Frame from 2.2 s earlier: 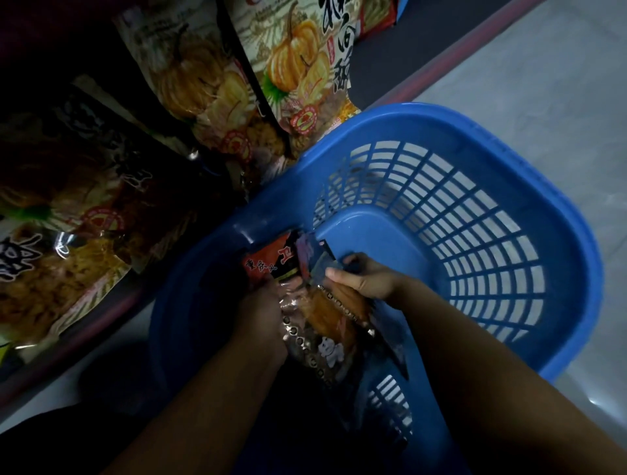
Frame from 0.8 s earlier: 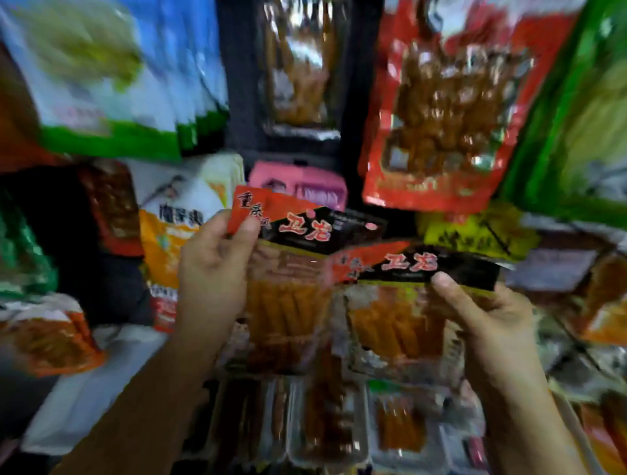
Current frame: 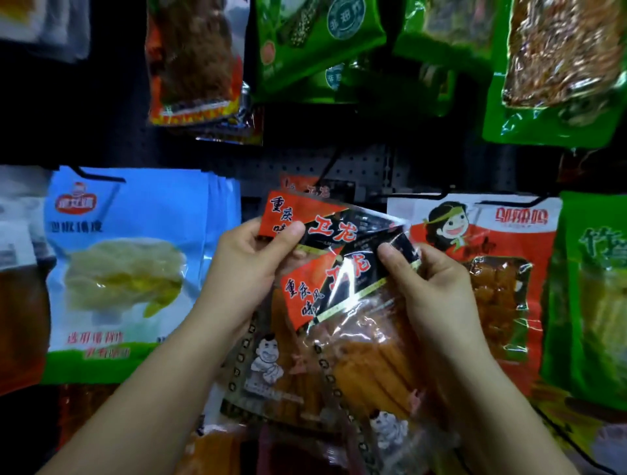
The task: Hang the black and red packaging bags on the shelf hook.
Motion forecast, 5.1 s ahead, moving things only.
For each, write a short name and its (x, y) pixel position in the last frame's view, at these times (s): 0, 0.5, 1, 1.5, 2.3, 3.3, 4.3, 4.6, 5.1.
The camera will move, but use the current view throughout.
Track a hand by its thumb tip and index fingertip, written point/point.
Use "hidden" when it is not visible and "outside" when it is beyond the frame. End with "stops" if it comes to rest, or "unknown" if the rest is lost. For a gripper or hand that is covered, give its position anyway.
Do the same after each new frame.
black and red snack bag: (294, 313) (309, 207) (294, 215) (307, 242) (314, 236) hidden hidden hidden hidden
black and red snack bag: (372, 353) (370, 285) (374, 279) (375, 309) (358, 316) (339, 280) (333, 265) (331, 257) (321, 247)
left hand: (303, 224)/(306, 227) (301, 120)/(311, 142) (299, 101)/(312, 125) (300, 159)/(304, 177) (299, 191)/(300, 195) (313, 173)/(316, 169) (312, 140)/(311, 139) (307, 171)/(306, 171) (297, 203)/(282, 203)
right hand: (382, 246)/(378, 262) (410, 177)/(409, 204) (405, 146)/(406, 191) (386, 202)/(390, 200) (374, 232)/(371, 238) (390, 187)/(383, 224) (383, 150)/(380, 181) (364, 229)/(360, 254) (350, 237)/(349, 244)

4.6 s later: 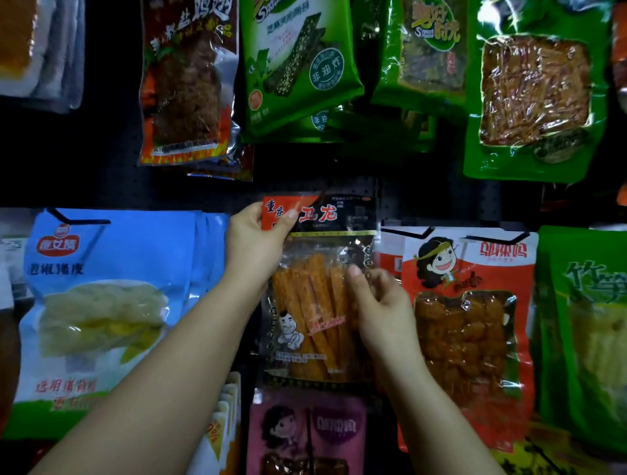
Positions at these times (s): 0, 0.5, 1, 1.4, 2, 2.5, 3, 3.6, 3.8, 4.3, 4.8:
black and red snack bag: (318, 294) (311, 279) (308, 277) (307, 281) (301, 340) stops
left hand: (294, 207)/(293, 207) (287, 235)/(272, 234) (290, 275)/(274, 269) (285, 301)/(267, 289) outside outside outside outside outside outside outside
right hand: (352, 265)/(349, 289) (340, 269)/(340, 275) (323, 311)/(338, 306) (321, 338)/(338, 323) outside unknown

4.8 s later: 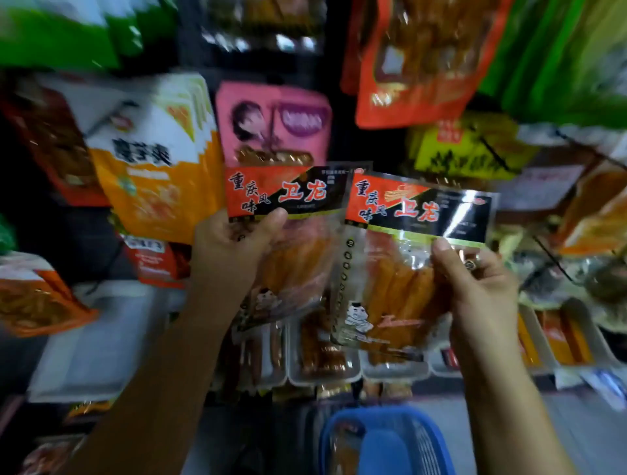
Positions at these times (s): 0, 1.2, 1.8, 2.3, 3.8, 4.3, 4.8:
black and red snack bag: (289, 250) outside outside outside outside hidden hidden
black and red snack bag: (407, 269) outside outside outside outside outside outside
left hand: (285, 210)/(285, 212) outside unknown
right hand: (438, 240)/(434, 260) outside outside outside outside outside outside

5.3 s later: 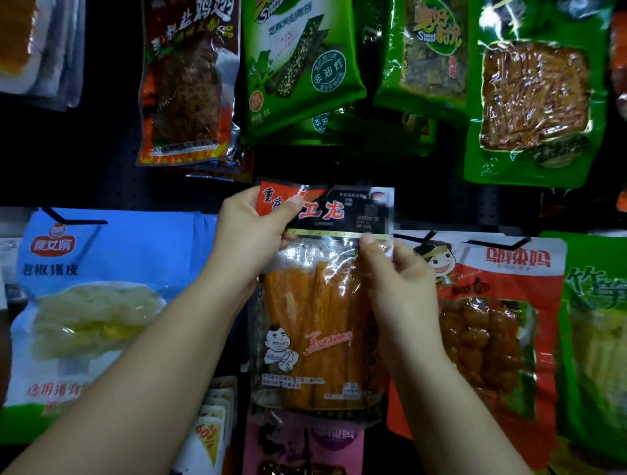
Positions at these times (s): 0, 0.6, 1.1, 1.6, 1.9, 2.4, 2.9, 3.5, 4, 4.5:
black and red snack bag: (323, 304) (306, 284) (303, 285) (303, 285) (306, 294) stops
left hand: (296, 193)/(294, 194) (287, 237)/(278, 244) (292, 290)/(262, 269) (287, 322)/(259, 297) (281, 425)/(269, 401) outside outside outside outside outside
right hand: (364, 234)/(356, 265) (344, 275)/(340, 288) (333, 314)/(351, 299) (332, 338)/(348, 319) (349, 445)/(347, 413) outside unknown

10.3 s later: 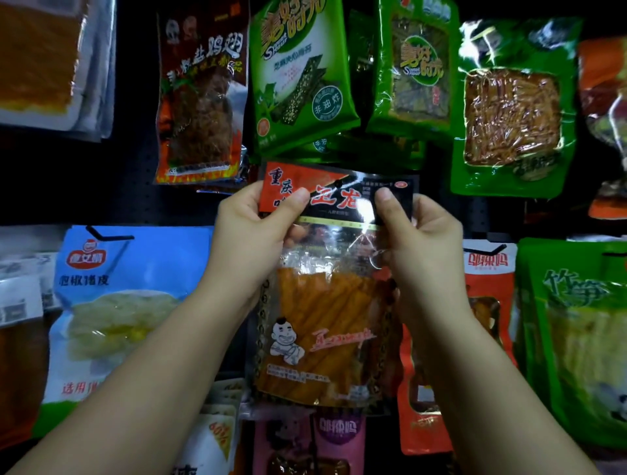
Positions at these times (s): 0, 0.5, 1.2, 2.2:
black and red snack bag: (328, 289) (320, 312) (314, 297) (312, 292)
left hand: (301, 186)/(306, 188) (295, 209)/(299, 212) (291, 273)/(277, 265) (309, 347)/(269, 302)
right hand: (382, 189)/(380, 214) (364, 209)/(367, 240) (340, 276)/(346, 300) (327, 344)/(351, 312)

